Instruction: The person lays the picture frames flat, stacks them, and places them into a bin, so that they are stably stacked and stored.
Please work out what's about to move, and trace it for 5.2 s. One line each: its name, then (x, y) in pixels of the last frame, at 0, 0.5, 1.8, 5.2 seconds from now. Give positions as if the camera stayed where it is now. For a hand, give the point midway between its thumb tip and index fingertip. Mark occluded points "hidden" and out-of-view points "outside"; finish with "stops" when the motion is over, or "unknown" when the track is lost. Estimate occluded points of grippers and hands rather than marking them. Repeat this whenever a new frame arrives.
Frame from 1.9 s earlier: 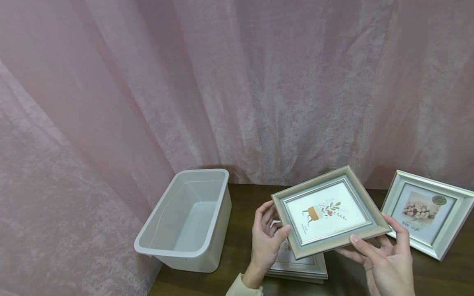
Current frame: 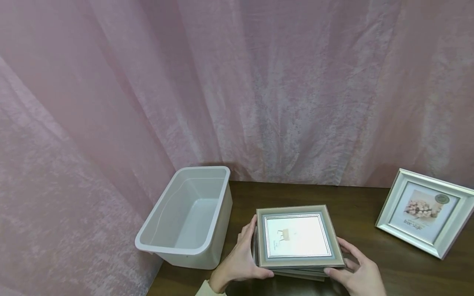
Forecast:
silver-beige picture frame with deer print: (297, 236) (292, 240) stops
right hand: (326, 252) (320, 255) (317, 259) unknown

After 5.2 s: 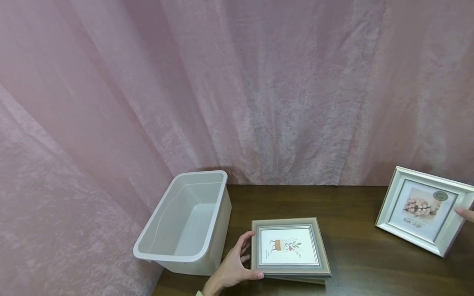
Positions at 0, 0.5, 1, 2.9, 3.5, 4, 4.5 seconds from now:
white picture frame with pink flower print: (422, 210) (423, 210) (424, 211) (418, 198) (407, 198) (396, 197) (376, 206)
left hand: (258, 250) (258, 250) (258, 250) (258, 249) (259, 246) (266, 237) (285, 230)

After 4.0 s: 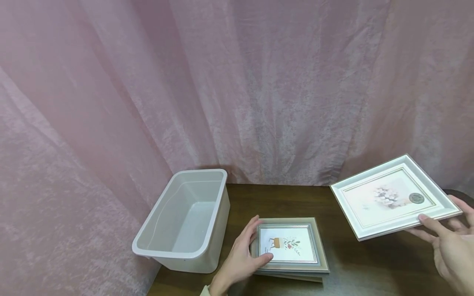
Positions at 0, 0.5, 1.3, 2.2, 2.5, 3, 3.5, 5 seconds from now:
white picture frame with pink flower print: (393, 198) (373, 206) (359, 213) (363, 214) (364, 215) (364, 215) (363, 216) (324, 227)
left hand: (266, 235) (285, 228) (311, 212) (311, 213) (310, 212) (308, 212) (312, 218) (286, 235)
right hand: (432, 206) (414, 215) (401, 223) (404, 225) (406, 227) (406, 227) (405, 229) (357, 241)

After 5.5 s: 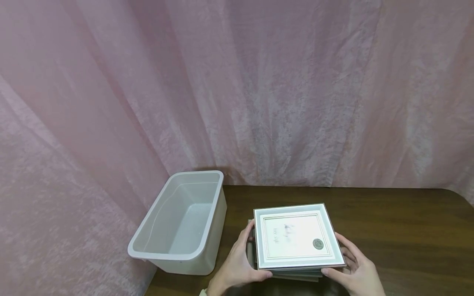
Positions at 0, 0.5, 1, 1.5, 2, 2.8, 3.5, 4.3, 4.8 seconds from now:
white picture frame with pink flower print: (295, 237) (288, 238) (285, 237) stops
left hand: (261, 243) (257, 241) (254, 242) (254, 242) (254, 241) (252, 237) (245, 234) (248, 226) (232, 214)
right hand: (326, 249) (317, 249) (312, 248) (310, 248) (310, 248) (319, 249) (357, 234) (364, 218) (367, 218)

